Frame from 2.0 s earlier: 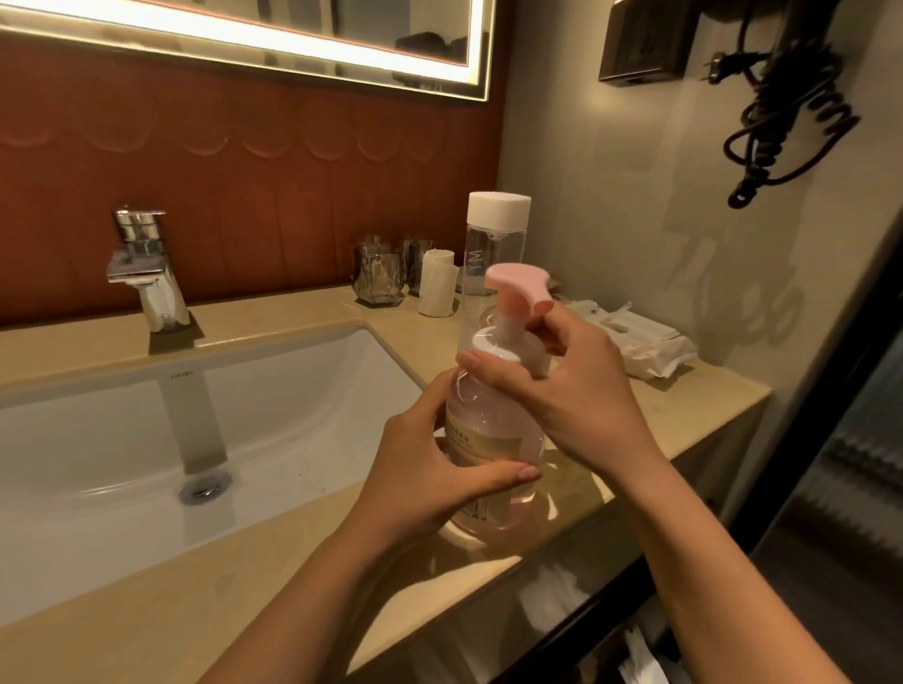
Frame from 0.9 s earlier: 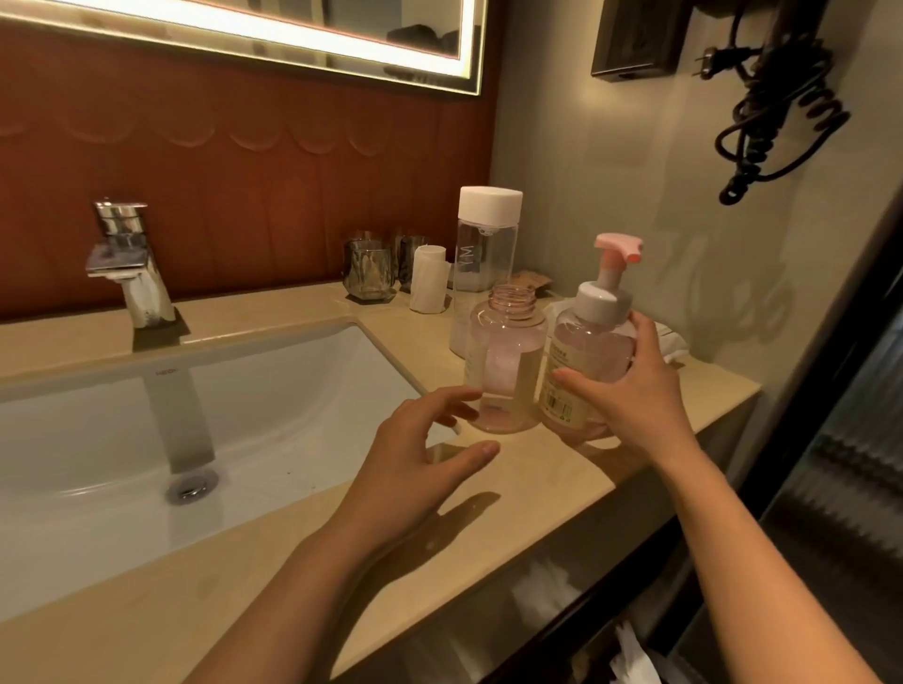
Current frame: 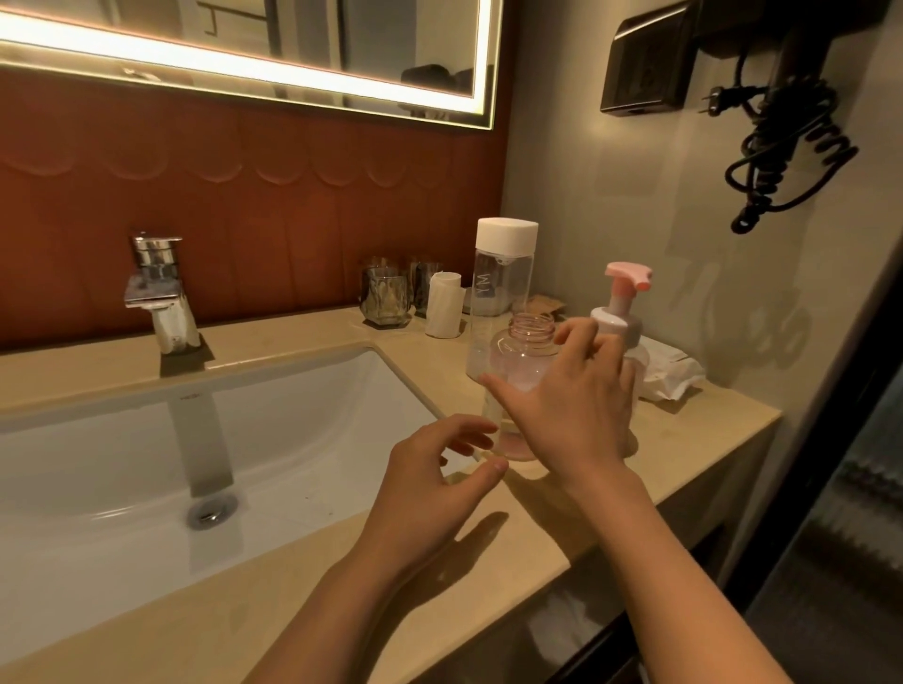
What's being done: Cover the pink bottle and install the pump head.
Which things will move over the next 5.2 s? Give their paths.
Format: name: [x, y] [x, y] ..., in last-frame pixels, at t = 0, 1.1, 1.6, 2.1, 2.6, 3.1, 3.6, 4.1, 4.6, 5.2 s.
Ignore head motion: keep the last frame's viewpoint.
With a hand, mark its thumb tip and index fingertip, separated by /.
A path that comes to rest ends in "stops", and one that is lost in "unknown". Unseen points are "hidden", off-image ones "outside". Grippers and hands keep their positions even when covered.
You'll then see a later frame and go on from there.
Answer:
pink soap bottle: [519, 374] [518, 451] stops
pink pump head with white collar and tube: hidden hidden hidden [661, 378] [715, 293] [672, 194] [608, 123] [563, 182] [536, 299] [540, 333]
left hand: [509, 453]/[512, 423] [547, 502]/[508, 400] [548, 508]/[509, 399] [549, 509]/[511, 403] [556, 507]/[511, 405] [557, 508]/[512, 407] [559, 504]/[515, 404] [554, 498]/[511, 400] stops
right hand: [483, 367]/[555, 328] [520, 452]/[552, 372] [635, 388]/[649, 375] [635, 379]/[646, 366] [721, 235]/[731, 224] [705, 90]/[711, 91] [632, 8]/[648, 11] [566, 94]/[577, 91] [521, 242]/[530, 227] [512, 317]/[535, 272]

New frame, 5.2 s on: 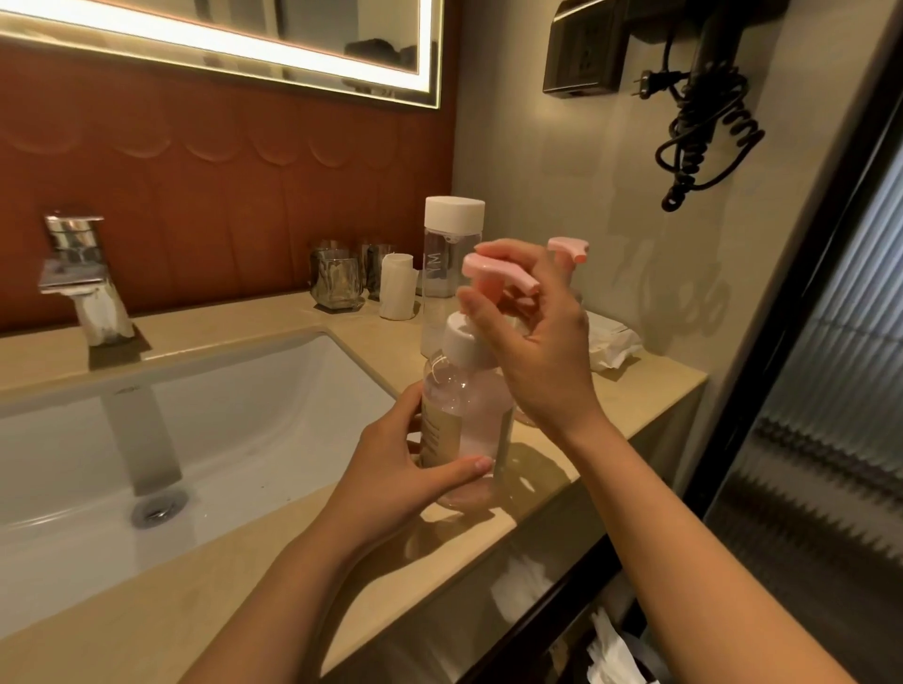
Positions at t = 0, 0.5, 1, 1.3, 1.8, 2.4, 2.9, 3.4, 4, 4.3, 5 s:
right hand: [457, 288]/[478, 244] [425, 326]/[416, 324] [416, 308]/[430, 309] [461, 335]/[442, 303] [445, 324]/[487, 318] [442, 320]/[491, 305] [427, 305]/[423, 328] [486, 339]/[460, 299] [409, 338]/[400, 319] [412, 305]/[433, 315] [425, 345]/[403, 321]

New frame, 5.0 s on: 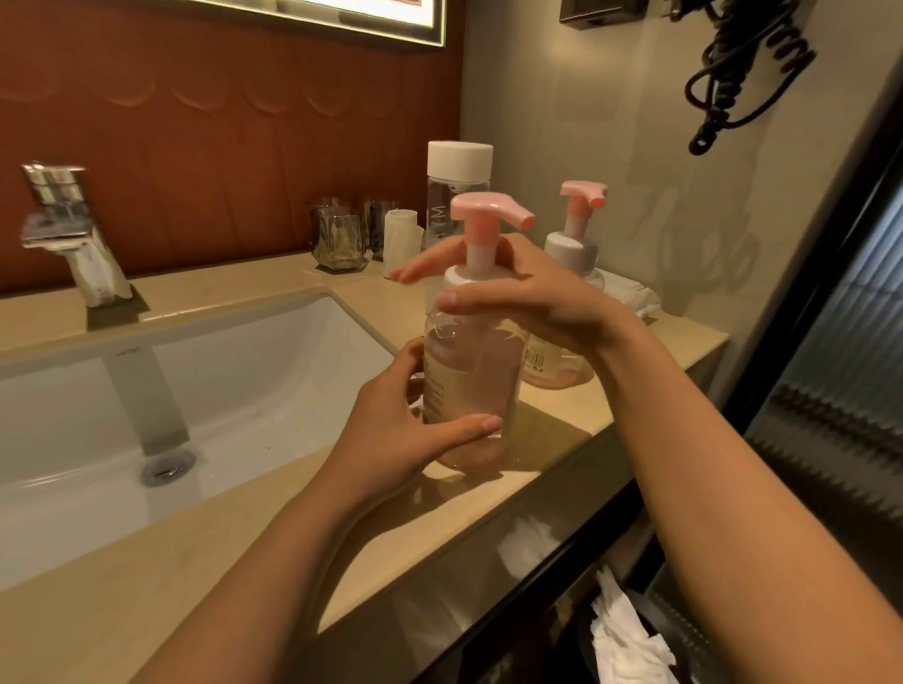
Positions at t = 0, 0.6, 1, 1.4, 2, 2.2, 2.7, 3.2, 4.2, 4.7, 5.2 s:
pink soap bottle with pump: [559, 331] [559, 331] [559, 331] [559, 331] [559, 331] [559, 331] [559, 331] [559, 331] [559, 331] [561, 311] [559, 299]
pink soap bottle: [471, 378] [471, 382] [470, 379] [471, 378] [471, 379] [470, 378] [470, 379] [471, 378] [477, 381] [495, 347] [506, 321]
pink pump head with white collar and tube: [481, 244] [486, 246] [485, 246] [488, 245] [488, 245] [486, 246] [487, 247] [487, 248] [485, 252] [502, 235] [513, 225]
left hand: [509, 417]/[469, 333] [506, 419]/[470, 341] [508, 417]/[470, 335] [506, 420]/[469, 341] [513, 422]/[468, 328] [510, 420]/[469, 335] [506, 424]/[468, 338] [512, 419]/[470, 333] [508, 427]/[474, 346] [527, 393]/[487, 323] [546, 367]/[489, 319]
right hand: [424, 296]/[401, 271] [407, 261]/[451, 296] [451, 316]/[413, 281] [422, 294]/[443, 270] [457, 290]/[419, 258] [437, 294]/[430, 272] [406, 259]/[452, 271] [447, 301]/[439, 271] [470, 350]/[507, 280] [518, 330]/[588, 240] [525, 313]/[583, 243]

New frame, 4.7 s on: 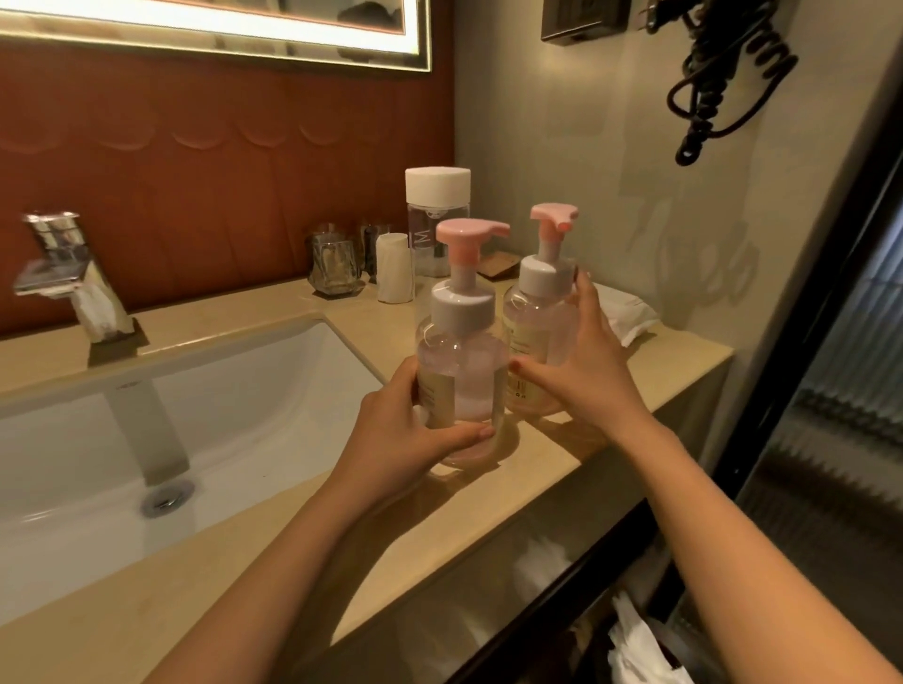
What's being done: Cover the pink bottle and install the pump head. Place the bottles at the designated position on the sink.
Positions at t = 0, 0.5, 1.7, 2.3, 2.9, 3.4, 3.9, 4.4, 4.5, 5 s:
pink soap bottle with pump: [540, 336] [540, 323] [547, 304] stops
pink soap bottle: [461, 379] [482, 348] [479, 339] stops
pink pump head with white collar and tube: [464, 265] [486, 250] stops
left hand: [495, 427]/[461, 352] [524, 395]/[471, 344] [248, 435]/[254, 419] outside unknown
right hand: [498, 356]/[568, 260] [508, 337]/[566, 262] [225, 444]/[256, 399] outside unknown

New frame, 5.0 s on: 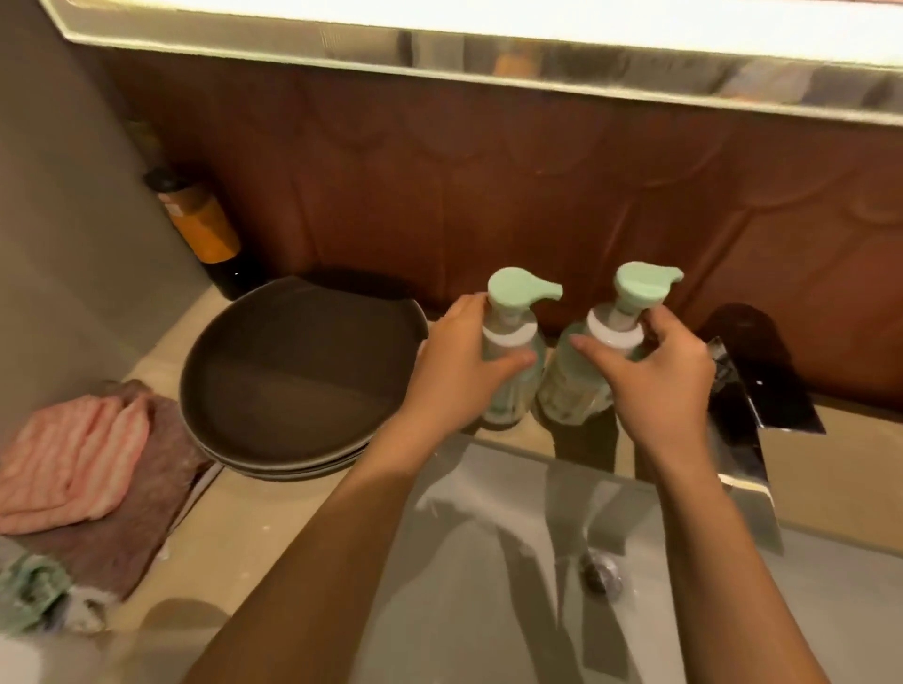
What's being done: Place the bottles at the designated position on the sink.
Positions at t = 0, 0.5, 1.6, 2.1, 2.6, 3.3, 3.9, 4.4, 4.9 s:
green pump soap bottle: [509, 355] [508, 356] [497, 368] stops
green pump soap bottle: [595, 355] [576, 360] [569, 364] stops
tall clear bottle with white square cap: hidden hidden outside [231, 515] [230, 537] hidden hidden hidden hidden
left hand: [534, 349]/[511, 303] [544, 393]/[489, 295] outside/[174, 621] [324, 542]/[265, 462] outside unknown
right hand: [570, 335]/[604, 302] [548, 351]/[599, 297] outside/[166, 645] [257, 606]/[325, 503] outside unknown

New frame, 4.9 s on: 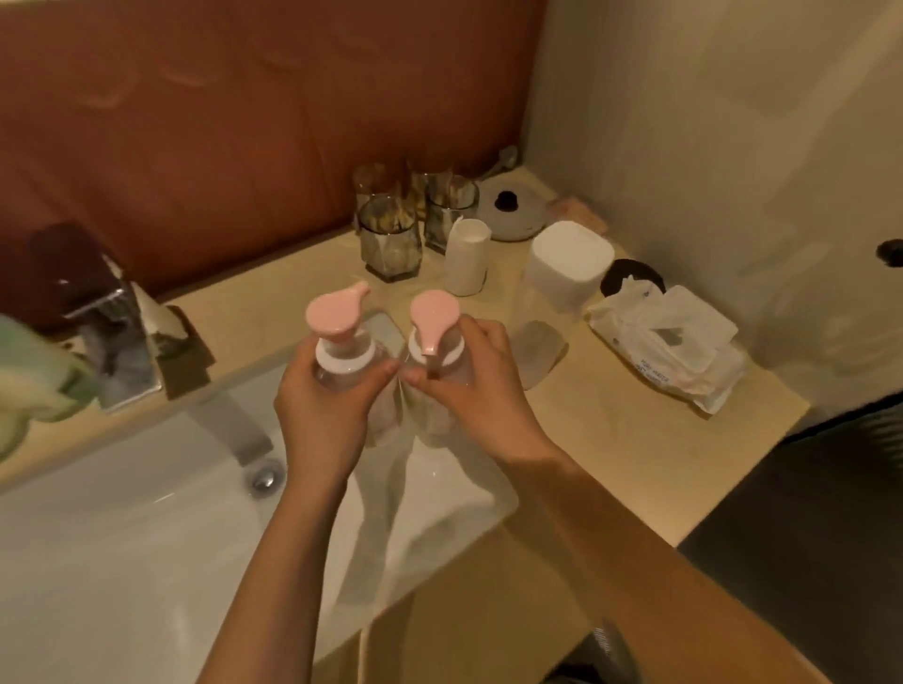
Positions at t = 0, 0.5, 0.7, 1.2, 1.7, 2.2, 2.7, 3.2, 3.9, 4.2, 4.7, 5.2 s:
pink soap bottle with pump: [435, 384] [309, 261] [300, 262] stops
pink soap bottle: [361, 392] [246, 277] [243, 280] stops
pink pump head with white collar and tube: [340, 326] [201, 203] [201, 215] stops
tall clear bottle with white square cap: [553, 307] [553, 307] [553, 307] [553, 307] [553, 307] [514, 289] [423, 241] [415, 242] [396, 242] [403, 236] [403, 227] [408, 235]
left hand: [395, 356]/[352, 318] [254, 223]/[213, 214] [255, 236]/[207, 224] [335, 314]/[249, 286] [546, 344]/[475, 275] [546, 298]/[499, 238] [446, 244]/[404, 186] [461, 245]/[395, 207] [463, 318]/[418, 282] [456, 286]/[390, 268] [447, 258]/[387, 254] [487, 297]/[431, 295]
right hand: [403, 369]/[429, 317] [265, 230]/[291, 193] [261, 232]/[286, 198] [334, 325]/[356, 274] [530, 383]/[524, 368] [498, 353]/[511, 295] [413, 294]/[439, 235] [424, 292]/[427, 245] [530, 407]/[528, 387] [561, 400]/[555, 387] [552, 301]/[539, 290] [655, 301]/[651, 294]

